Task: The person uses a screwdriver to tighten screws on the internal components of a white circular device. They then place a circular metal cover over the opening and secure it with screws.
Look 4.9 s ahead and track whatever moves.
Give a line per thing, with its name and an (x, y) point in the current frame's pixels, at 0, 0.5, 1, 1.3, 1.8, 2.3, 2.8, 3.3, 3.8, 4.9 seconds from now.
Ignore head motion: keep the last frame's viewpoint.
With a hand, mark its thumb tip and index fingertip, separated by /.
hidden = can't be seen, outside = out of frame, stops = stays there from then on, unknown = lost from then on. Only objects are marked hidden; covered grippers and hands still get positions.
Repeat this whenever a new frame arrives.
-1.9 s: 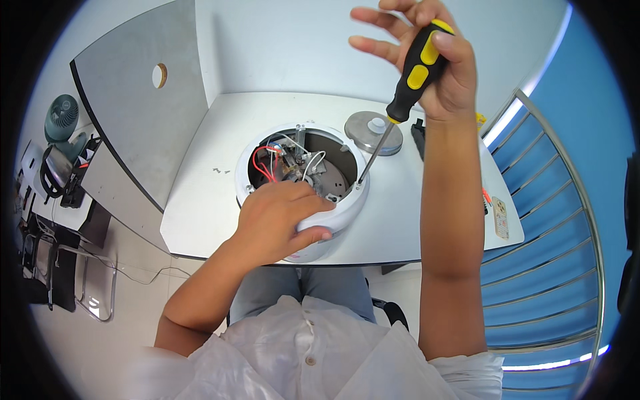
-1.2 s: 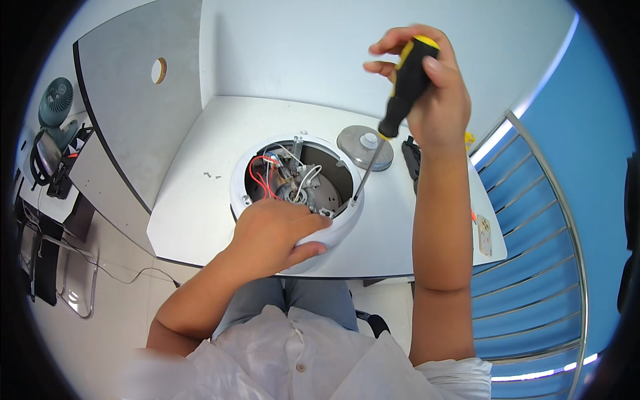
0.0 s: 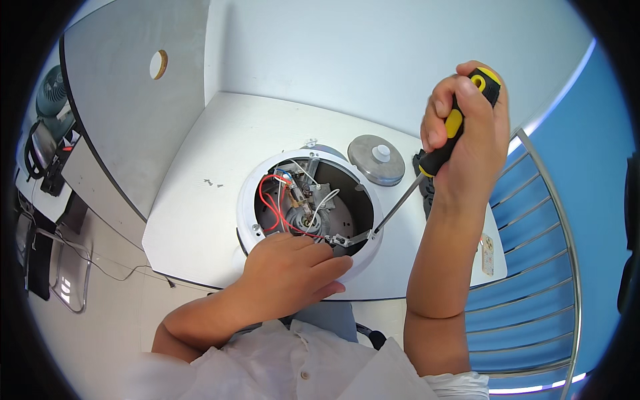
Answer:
black and yellow screwdriver: (438, 158) (463, 164) (486, 116) (488, 178) (466, 169) (459, 160) (470, 164) (459, 166) (461, 134) (441, 162)
left hand: (337, 290)/(345, 264) (339, 285)/(342, 256) (334, 282)/(337, 254) (333, 279)/(338, 252) (333, 282)/(337, 255) stops
right hand: (462, 80)/(460, 69) (485, 99)/(482, 61) (441, 80)/(466, 54) (513, 97)/(508, 91) (473, 93)/(441, 52) (485, 96)/(477, 68) (506, 106)/(485, 79) (479, 77)/(458, 56) (449, 75)/(450, 52) (467, 81)/(457, 58)

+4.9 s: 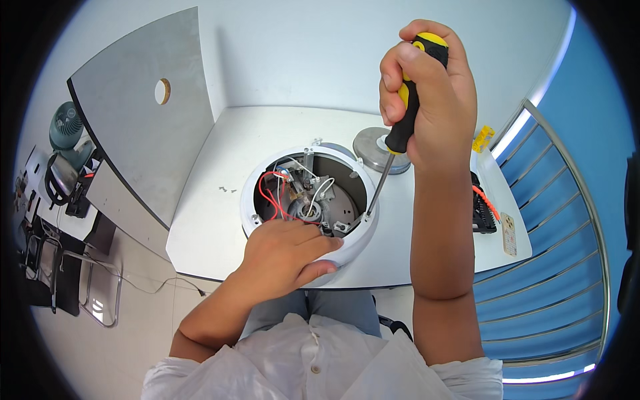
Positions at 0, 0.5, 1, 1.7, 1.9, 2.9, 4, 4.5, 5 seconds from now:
black and yellow screwdriver: (402, 132) (558, 79) (410, 199) (393, 189) stops
iridescent round metal cover: (333, 149) (333, 149) (333, 149) (333, 149) (330, 157) (292, 178) (315, 191) stops
left hand: (334, 268)/(334, 244) (336, 268)/(335, 245) (221, 223)/(214, 199) (232, 186)/(238, 182) (249, 196)/(248, 190) (234, 227)/(228, 168) (280, 235)/(271, 195) (275, 233)/(279, 202) (277, 220)/(285, 199)

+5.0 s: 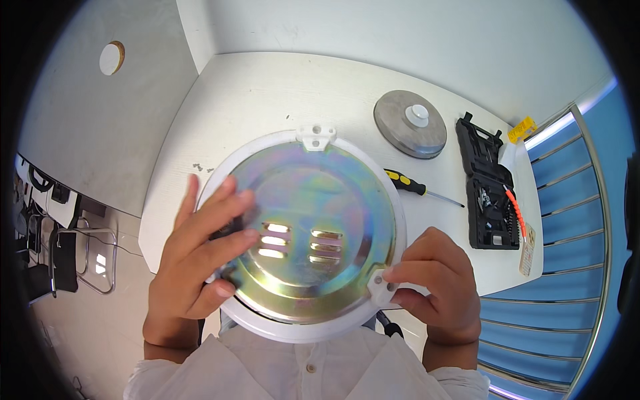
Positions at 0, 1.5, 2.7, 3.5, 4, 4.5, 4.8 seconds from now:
iridescent round metal cover: (302, 230) (277, 216) (281, 253) (304, 228) (307, 226) (297, 228) (300, 231)
white round rice cooker body: (302, 235) (305, 224) (316, 234) stops
left hand: (236, 292)/(255, 232) (255, 340)/(232, 270) (294, 344)/(286, 269) (308, 338)/(306, 329) (305, 340)/(305, 329) (213, 280)/(217, 273) (183, 173)/(188, 163)
right hand: (381, 300)/(382, 273) (429, 251)/(408, 174) (328, 336)/(330, 321) (346, 318)/(332, 332) (342, 319)/(325, 326) (333, 339)/(339, 327) (344, 339)/(351, 320)

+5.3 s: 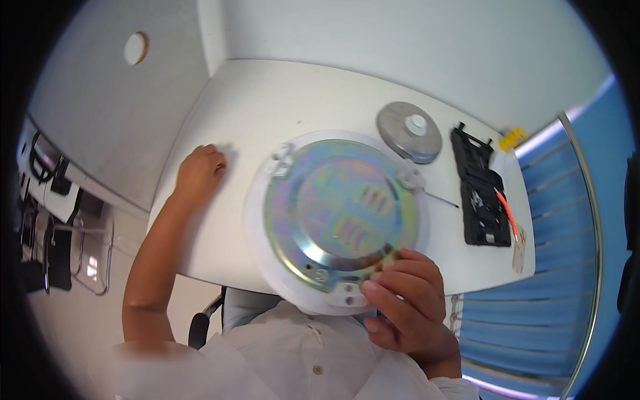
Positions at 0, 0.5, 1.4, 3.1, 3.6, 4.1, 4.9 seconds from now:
black and yellow screwdriver: (428, 194) (432, 197) (544, 399) (576, 255) (566, 247) (555, 239) (528, 311)
small metal screw: (218, 175) (205, 187) hidden (422, 291) (409, 315) (394, 340) hidden
left hand: (219, 169)/(221, 168) (202, 179)/(201, 179) (352, 316)/(438, 292) (343, 325)/(337, 284) (352, 308)/(344, 297) (344, 304)/(343, 295) (346, 305)/(346, 292)
right hand: (367, 319)/(369, 290) (397, 191)/(400, 170) unknown

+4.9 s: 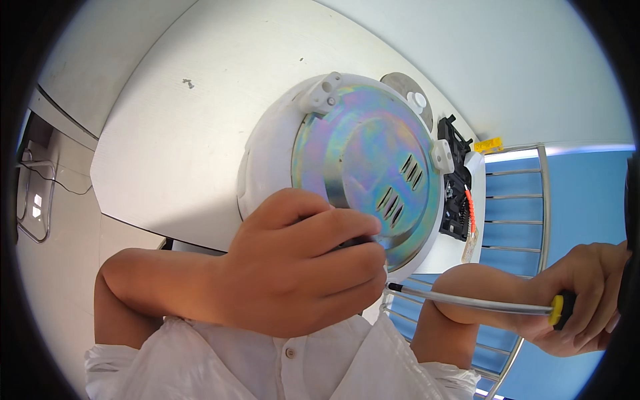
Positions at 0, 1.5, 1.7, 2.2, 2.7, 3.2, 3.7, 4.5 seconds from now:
black and yellow screwdriver: (560, 310) (546, 312) (548, 295) (552, 305) (552, 330) (554, 342) (568, 259) (553, 307)
iridescent round metal cover: (368, 176) (372, 180) (374, 182) (379, 186) (379, 189) (380, 187) (369, 183) (376, 187)
left hand: (364, 287)/(371, 274) (365, 284)/(374, 273) (365, 281)/(377, 273) (359, 280)/(373, 276) (350, 271)/(371, 271) (350, 269)/(372, 263) (343, 265)/(364, 259) (352, 266)/(370, 261)

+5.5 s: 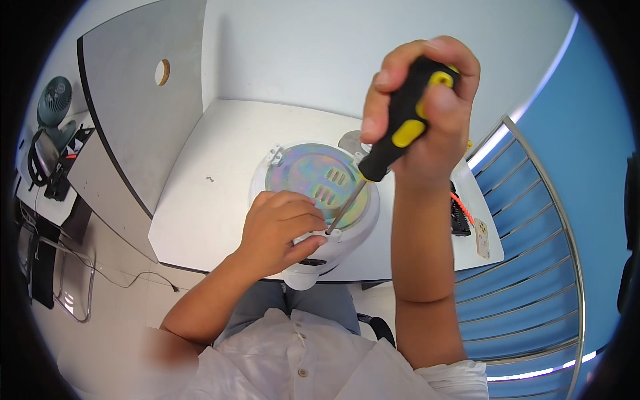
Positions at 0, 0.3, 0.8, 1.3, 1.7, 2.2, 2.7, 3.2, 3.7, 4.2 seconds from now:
black and yellow screwdriver: (384, 153) (380, 144) (372, 143) (370, 146) (409, 154) (397, 149) (386, 144) (369, 146) (359, 144) (369, 154)
left hand: (319, 239)/(321, 229) (318, 237)/(320, 226) (316, 238)/(313, 228) (319, 237)/(318, 227) (318, 238)/(319, 227) (319, 238)/(317, 227) (312, 229)/(317, 225) (316, 244)/(308, 231) (316, 244)/(315, 234) (316, 245)/(314, 233)
right hand: (440, 93)/(434, 38) (418, 63)/(411, 22) (392, 54)/(377, 32) (369, 42)/(346, 28) (470, 90)/(435, 53) (443, 69)/(420, 39) (429, 41)/(401, 23) (391, 33)/(373, 25) (361, 26)/(351, 20) (402, 43)/(380, 15)

